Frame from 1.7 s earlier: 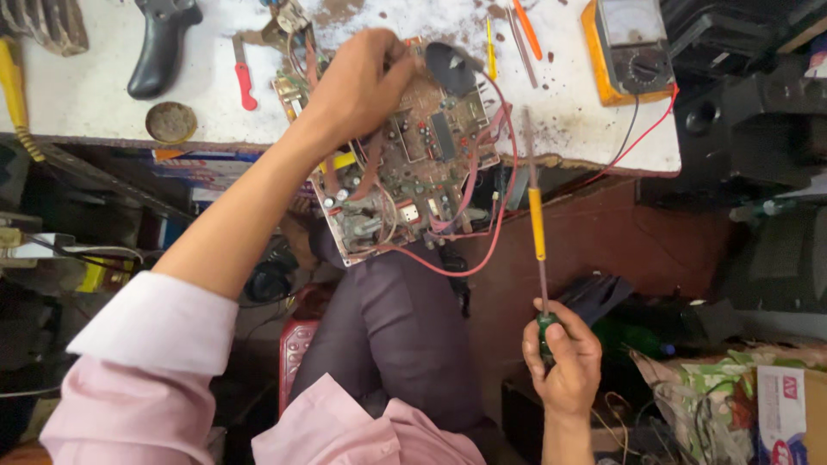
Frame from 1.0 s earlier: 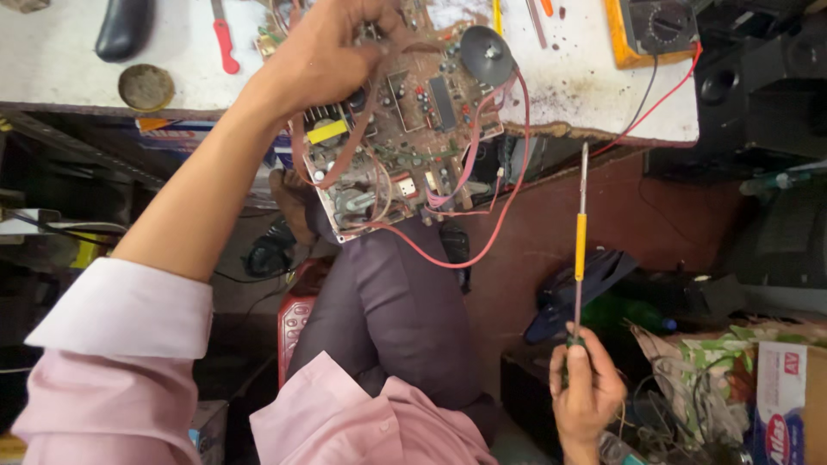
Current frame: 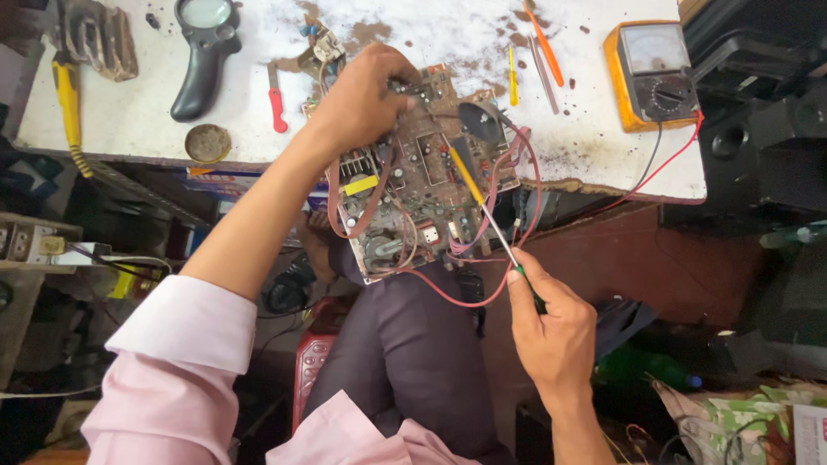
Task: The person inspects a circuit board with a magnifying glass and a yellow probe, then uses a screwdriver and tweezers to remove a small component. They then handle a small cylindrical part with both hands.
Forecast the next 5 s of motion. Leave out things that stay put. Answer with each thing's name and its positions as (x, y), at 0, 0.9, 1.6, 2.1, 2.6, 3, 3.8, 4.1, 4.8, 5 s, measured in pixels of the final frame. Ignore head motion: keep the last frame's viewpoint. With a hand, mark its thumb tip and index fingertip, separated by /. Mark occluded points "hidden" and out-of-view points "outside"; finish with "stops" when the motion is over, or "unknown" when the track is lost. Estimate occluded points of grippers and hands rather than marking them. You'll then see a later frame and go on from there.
circuit board with wires: (413, 174) (431, 174) (436, 175) (438, 176) (437, 179) (440, 179) (436, 177) (436, 178) (425, 186) (426, 186)
long green-handled screwdriver: (482, 204) (496, 200) (501, 202) (503, 203) (496, 205) (495, 207) (496, 210) (494, 212) (481, 218) (481, 219)
left hand: (409, 104)/(414, 82) (431, 106)/(429, 81) (438, 108)/(438, 80) (440, 110)/(441, 82) (438, 112)/(444, 86) (424, 111)/(447, 91) (419, 109)/(443, 88) (425, 109)/(444, 92) (415, 119)/(432, 102) (416, 119)/(431, 100)
right hand: (516, 274)/(522, 249) (525, 265)/(530, 241) (530, 267)/(534, 242) (532, 269)/(536, 244) (532, 273)/(523, 256) (528, 281)/(522, 269) (535, 283)/(532, 259) (535, 275)/(526, 277) (509, 281)/(513, 295) (502, 283)/(514, 281)

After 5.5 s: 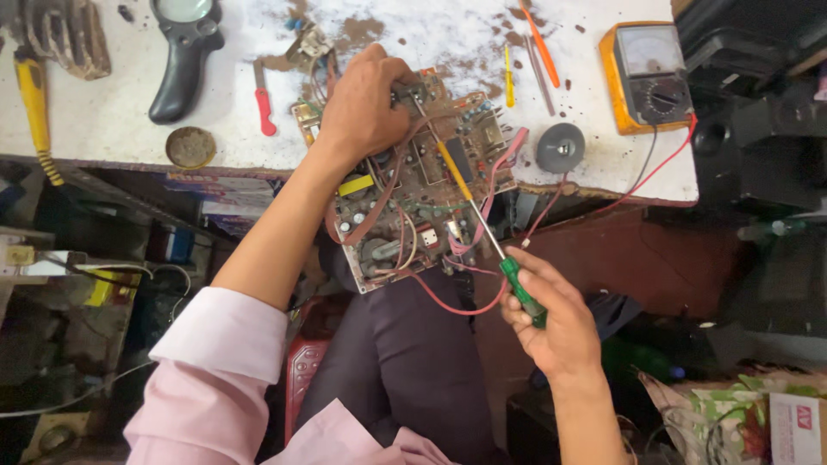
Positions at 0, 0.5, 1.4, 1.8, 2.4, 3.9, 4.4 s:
long green-handled screwdriver: (474, 207) (466, 191) (468, 197) (469, 202) (475, 200) (628, 97) (581, 64)
left hand: (396, 103)/(407, 84) (393, 103)/(408, 83) (397, 102)/(408, 81) (401, 104)/(410, 83) (405, 105)/(417, 78) outside (253, 43)/(267, 41)
right hand: (522, 274)/(509, 258) (493, 265)/(499, 262) (501, 268)/(515, 250) (521, 258)/(506, 262) (536, 260)/(511, 264) (637, 165)/(644, 166) (580, 113)/(607, 90)

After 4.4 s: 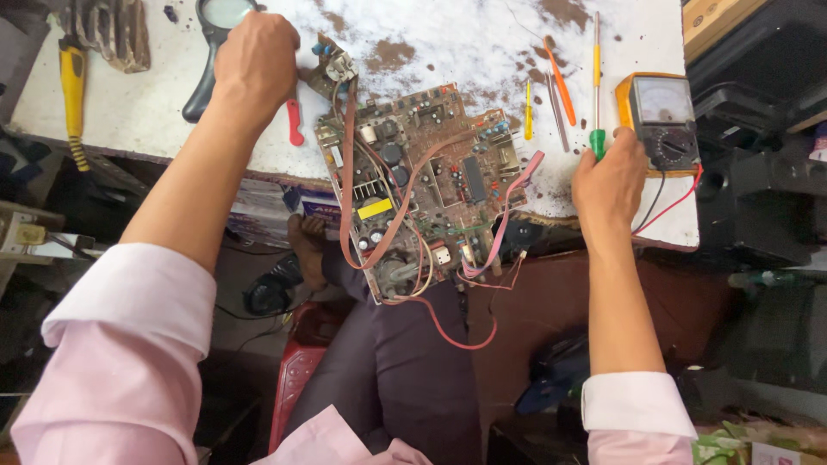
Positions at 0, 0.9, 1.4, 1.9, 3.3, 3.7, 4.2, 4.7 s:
circuit board with wires: (425, 192) (425, 192) (424, 193) (425, 193) (441, 185) (440, 185) (437, 187) (433, 186)
long green-handled screwdriver: (597, 103) (615, 81) stops
small yellow screwdriver: (529, 110) (529, 110) (529, 110) (555, 83) (484, 100) (496, 98) (548, 141) (612, 120)
left hand: (283, 50)/(296, 50) (414, 104)/(414, 89) (421, 111)/(413, 103) (425, 113)/(415, 104) (442, 121)/(439, 94) (441, 123)/(450, 91) (444, 123)/(441, 120) (436, 119)/(441, 109)
right hand: (590, 148)/(617, 130) (568, 160)/(572, 153) (579, 127)/(581, 122) (543, 90)/(558, 97) (480, 90)/(486, 101) (499, 91)/(498, 88) (557, 136)/(551, 131) (610, 119)/(616, 111)

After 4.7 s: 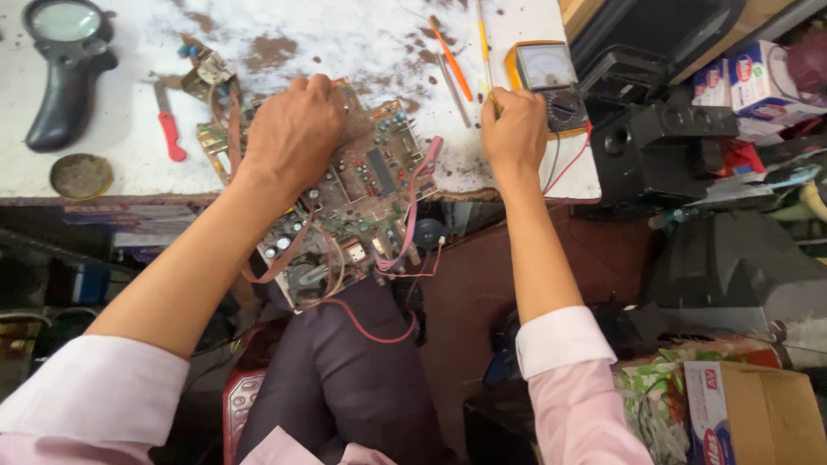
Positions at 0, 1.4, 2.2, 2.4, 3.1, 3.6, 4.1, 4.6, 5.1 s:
circuit board with wires: (329, 191) (346, 191) stops
metal tweezers: (454, 89) (375, 128) (376, 131) (369, 132) (370, 138) (371, 137) (371, 128) (372, 131) (375, 135)
left hand: (320, 123)/(324, 113) (321, 122)/(316, 95) (325, 117)/(321, 88) stops
right hand: (491, 101)/(496, 92) (360, 130)/(358, 110) (360, 123)/(365, 115) (357, 126)/(361, 117) (355, 130)/(357, 121) (357, 127)/(362, 122) (357, 123)/(362, 116) (360, 125)/(361, 119) (362, 129)/(365, 123)

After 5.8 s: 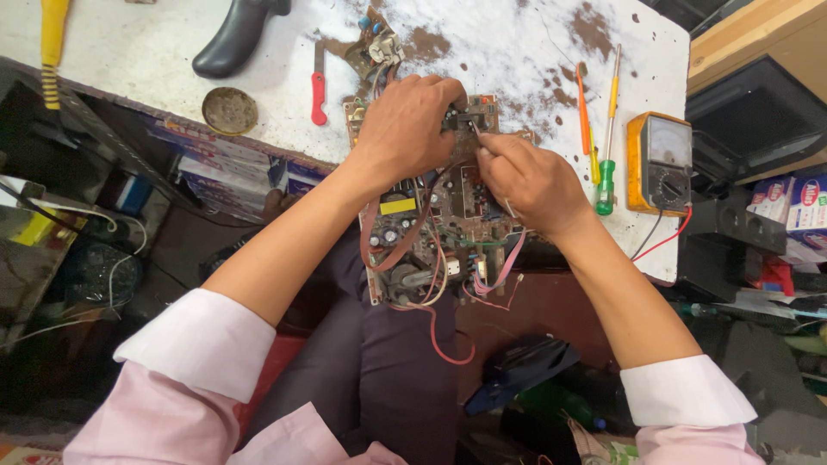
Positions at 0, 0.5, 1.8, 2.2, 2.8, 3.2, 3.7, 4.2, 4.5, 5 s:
circuit board with wires: (442, 203) (443, 202) (446, 209) (461, 205) (461, 205) (461, 205) (461, 205) (479, 177) (484, 96) (460, 89)
metal tweezers: (491, 165) (535, 120) (517, 125) (581, 113) (575, 130) (659, 203) (580, 287) (553, 244) (534, 130) (577, 109)
small black chip component: hidden hidden (466, 125) (490, 136) (502, 161) (476, 222) (344, 276) (370, 245) (373, 194) (378, 110)
left hand: (446, 131)/(452, 107) (445, 130)/(452, 104) (448, 135)/(457, 112) (485, 151)/(505, 107) (493, 180)/(504, 156) (483, 241)/(486, 221) (365, 281)/(364, 268) (381, 250)/(387, 248) (407, 122)/(411, 120) (400, 126)/(396, 125)
right hand: (483, 162)/(489, 158) (502, 132)/(505, 120) (497, 115)/(502, 118) (547, 112)/(564, 113) (555, 135)/(558, 131) (631, 195)/(624, 190) (561, 277)/(552, 267) (535, 244)/(515, 248) (521, 136)/(508, 171) (566, 122)/(576, 113)

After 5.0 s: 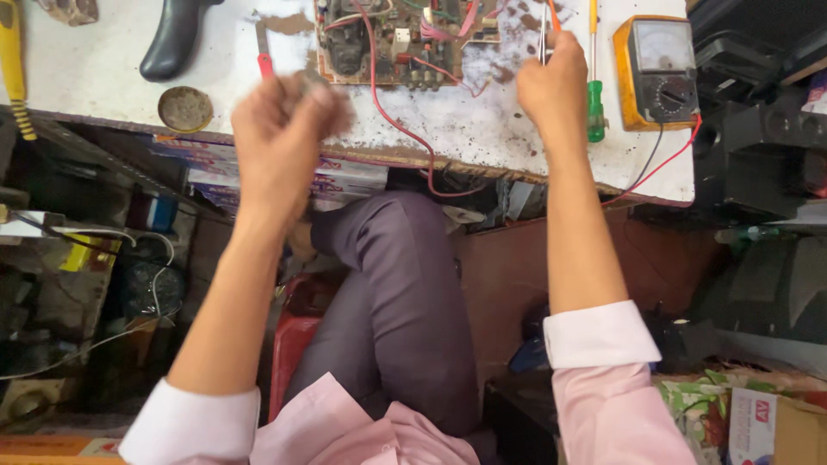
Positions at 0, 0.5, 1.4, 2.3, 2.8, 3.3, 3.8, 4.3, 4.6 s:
metal tweezers: (543, 36) (531, 55) stops
small black chip component: (310, 83) (375, 178) (377, 232) (315, 217) (338, 160) (333, 158) (327, 163) stops
red-handled blade: (264, 56) (264, 56) (264, 56) (283, 50) (380, 173) (338, 162) (351, 167) stops
left hand: (328, 94)/(327, 94) (361, 187)/(372, 181) (375, 238)/(377, 230) (307, 217)/(315, 212) (325, 165)/(332, 168) (313, 161)/(320, 171) (311, 169)/(318, 178) stops
right hand: (530, 53)/(540, 41) (467, 140)/(458, 134) (392, 236)/(391, 238) (279, 70)/(301, 77) (383, 179)/(380, 161) (333, 160)/(334, 151) stops

